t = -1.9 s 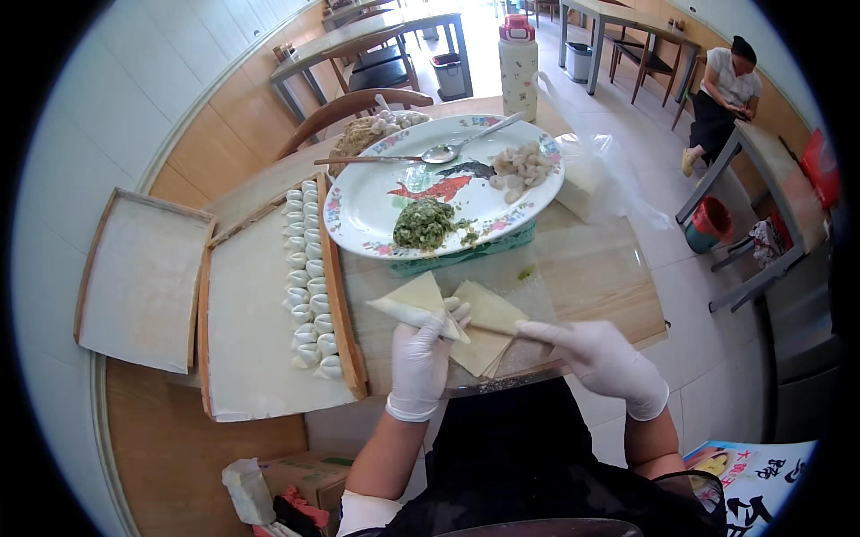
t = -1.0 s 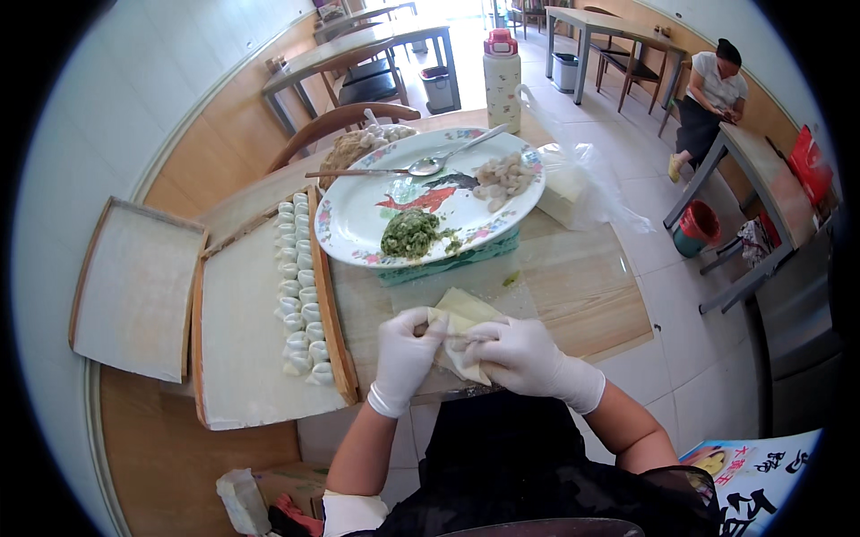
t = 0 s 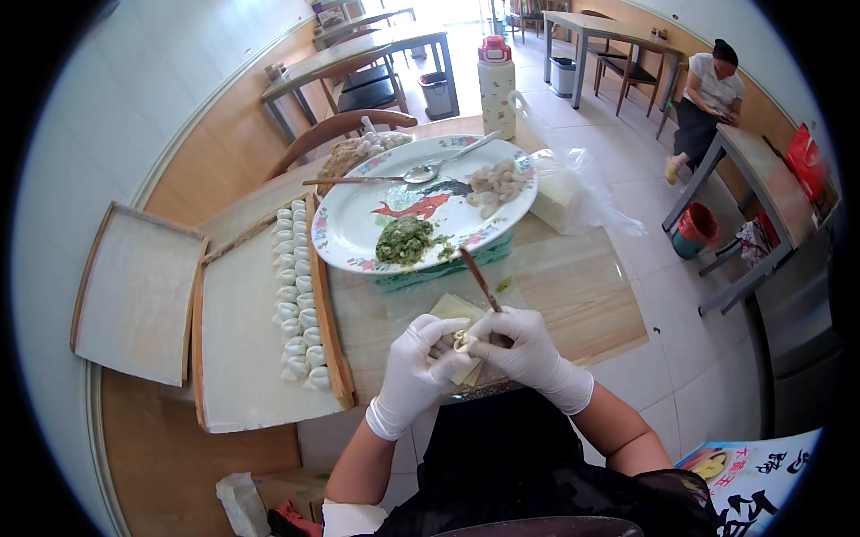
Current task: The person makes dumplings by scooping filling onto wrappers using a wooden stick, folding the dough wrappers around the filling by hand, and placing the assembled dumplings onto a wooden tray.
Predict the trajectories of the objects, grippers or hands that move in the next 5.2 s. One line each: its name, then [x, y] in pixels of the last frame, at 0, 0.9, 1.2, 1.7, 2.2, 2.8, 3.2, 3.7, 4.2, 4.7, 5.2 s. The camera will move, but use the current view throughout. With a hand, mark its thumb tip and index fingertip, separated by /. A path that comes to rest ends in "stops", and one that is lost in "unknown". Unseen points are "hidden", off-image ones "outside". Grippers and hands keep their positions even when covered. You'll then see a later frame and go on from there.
wooden filling stick: [484, 286] [601, 250] [598, 251] [554, 254] [569, 191] [504, 218] [486, 198] [500, 217] [499, 223] [507, 334] [517, 332]
dumpling wrapper: [462, 341] [307, 387] stops
dumpling wrapper: [457, 310] [457, 310] [457, 310] [457, 310] [457, 310] [457, 310] [457, 310] [457, 310] [457, 310] [449, 330] [450, 333]
left hand: [468, 348]/[461, 322] [307, 390]/[294, 385] [319, 385]/[290, 380] [455, 371]/[453, 365] [448, 365]/[451, 330] [448, 369]/[457, 344] [450, 369]/[459, 344] [450, 369]/[460, 343] [451, 371]/[461, 345] [458, 382]/[460, 365] [459, 380]/[459, 369]
right hand: [468, 352]/[467, 340] [574, 286]/[560, 278] [573, 290]/[559, 278] [572, 269]/[563, 249] [547, 196]/[539, 193] [513, 222]/[502, 216] [480, 201]/[471, 207] [494, 218]/[490, 221] [489, 225]/[486, 225] [513, 333]/[507, 327] [528, 333]/[517, 328]

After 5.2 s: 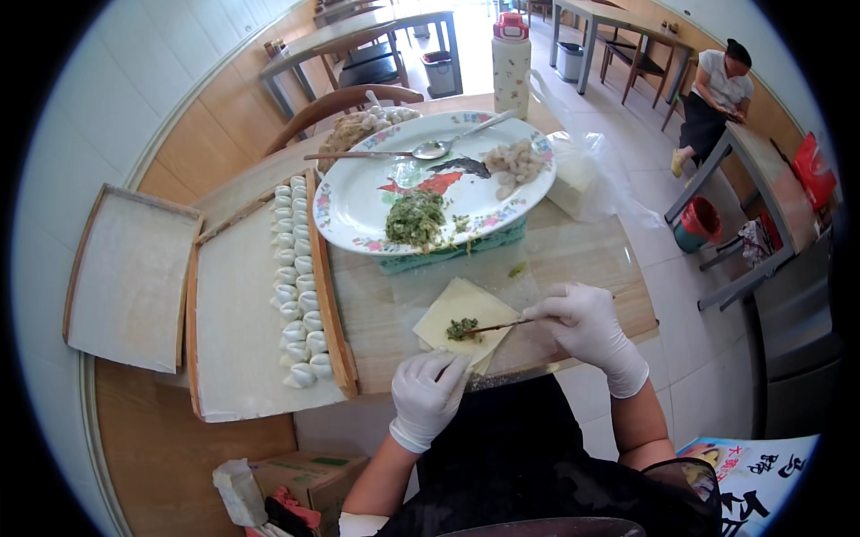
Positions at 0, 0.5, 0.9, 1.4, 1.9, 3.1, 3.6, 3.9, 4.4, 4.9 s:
wooden filling stick: [527, 320] [542, 328] [535, 330] [536, 202] [511, 320] [514, 285] [519, 310] [513, 319] [510, 334] [512, 335]
left hand: [465, 369]/[466, 358] [463, 367]/[461, 363] [467, 371]/[469, 363] [468, 363]/[464, 345] [464, 368]/[464, 359] [465, 366]/[462, 362] [462, 356]/[460, 352] [457, 344]/[450, 341] [460, 328]/[451, 321] [457, 353]/[458, 338]
right hand: [538, 321]/[527, 315] [553, 330]/[546, 323] [540, 334]/[534, 328] [535, 206]/[531, 207] [523, 320]/[518, 314] [526, 284]/[522, 280] [531, 313]/[526, 305] [521, 315]/[517, 308] [519, 338]/[513, 333] [520, 338]/[513, 332]

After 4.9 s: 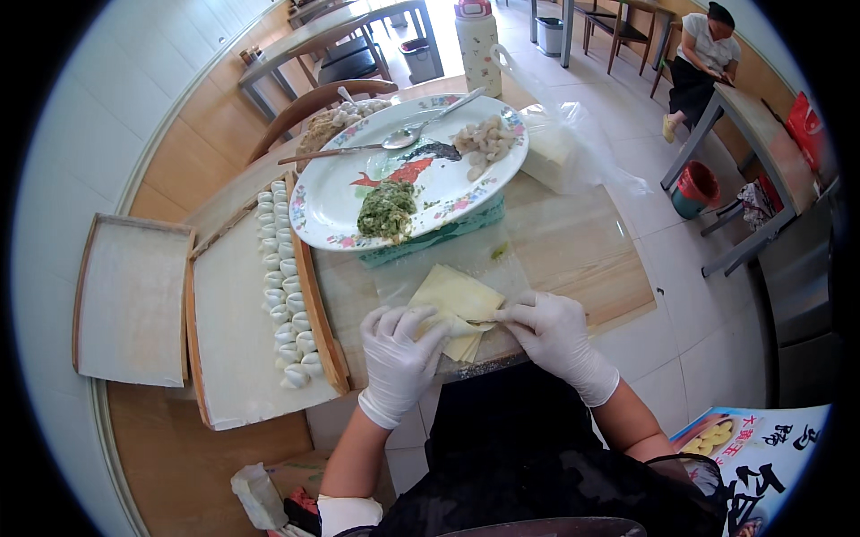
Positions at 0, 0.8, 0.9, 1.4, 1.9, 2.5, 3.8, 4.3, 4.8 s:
wooden filling stick: [500, 320] [506, 334] [503, 331] [469, 351] [467, 315] [515, 248] [575, 213] [569, 216] [563, 215]
dumpling wrapper: [458, 322] [464, 330] [464, 323] [393, 298] [456, 322] [451, 316] [238, 219] [238, 208] [245, 213]
left hand: [446, 342]/[444, 327] [440, 333]/[436, 322] [438, 325]/[432, 314] [422, 305]/[422, 284] [404, 293]/[452, 285] [460, 321]/[442, 293] [250, 225]/[250, 226] [269, 210]/[260, 218] [209, 337]/[204, 350]
right hand: [509, 322]/[501, 317] [505, 337]/[495, 327] [505, 339]/[494, 327] [486, 356]/[460, 337] [488, 333]/[475, 329] [484, 321]/[478, 287] [543, 233]/[531, 219] [540, 234]/[528, 226] [533, 229]/[521, 221]

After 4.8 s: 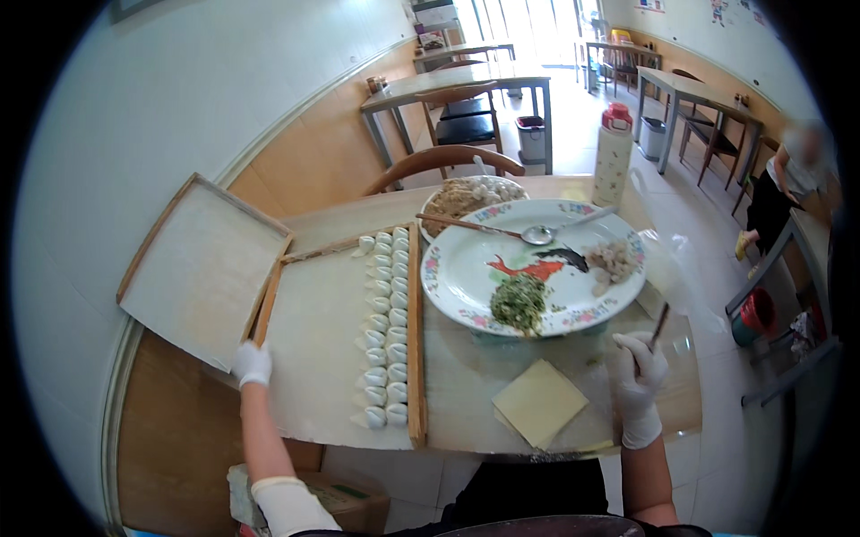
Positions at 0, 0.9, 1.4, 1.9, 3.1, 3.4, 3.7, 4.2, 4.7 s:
wooden filling stick: [653, 338] [629, 333] [659, 293] [633, 308] [579, 310] [578, 315] [576, 379] [572, 410] [583, 414]
dollop of green filling: hidden hidden hidden hidden hidden [522, 319] [521, 389] [529, 412] [532, 404]
left hand: [270, 339]/[258, 348] [524, 430]/[527, 421] [523, 423]/[534, 392] [520, 432]/[538, 411] [523, 432]/[540, 411] [523, 434]/[540, 413] [517, 438]/[529, 423] [523, 440]/[533, 428] [523, 438]/[534, 427]
right hand: [625, 345]/[619, 337] [631, 359]/[633, 345] [658, 300]/[650, 294] [635, 315]/[633, 314] [583, 313]/[580, 313] [578, 315]/[575, 316] [584, 376]/[580, 375] [600, 413]/[587, 405] [605, 419]/[595, 411]

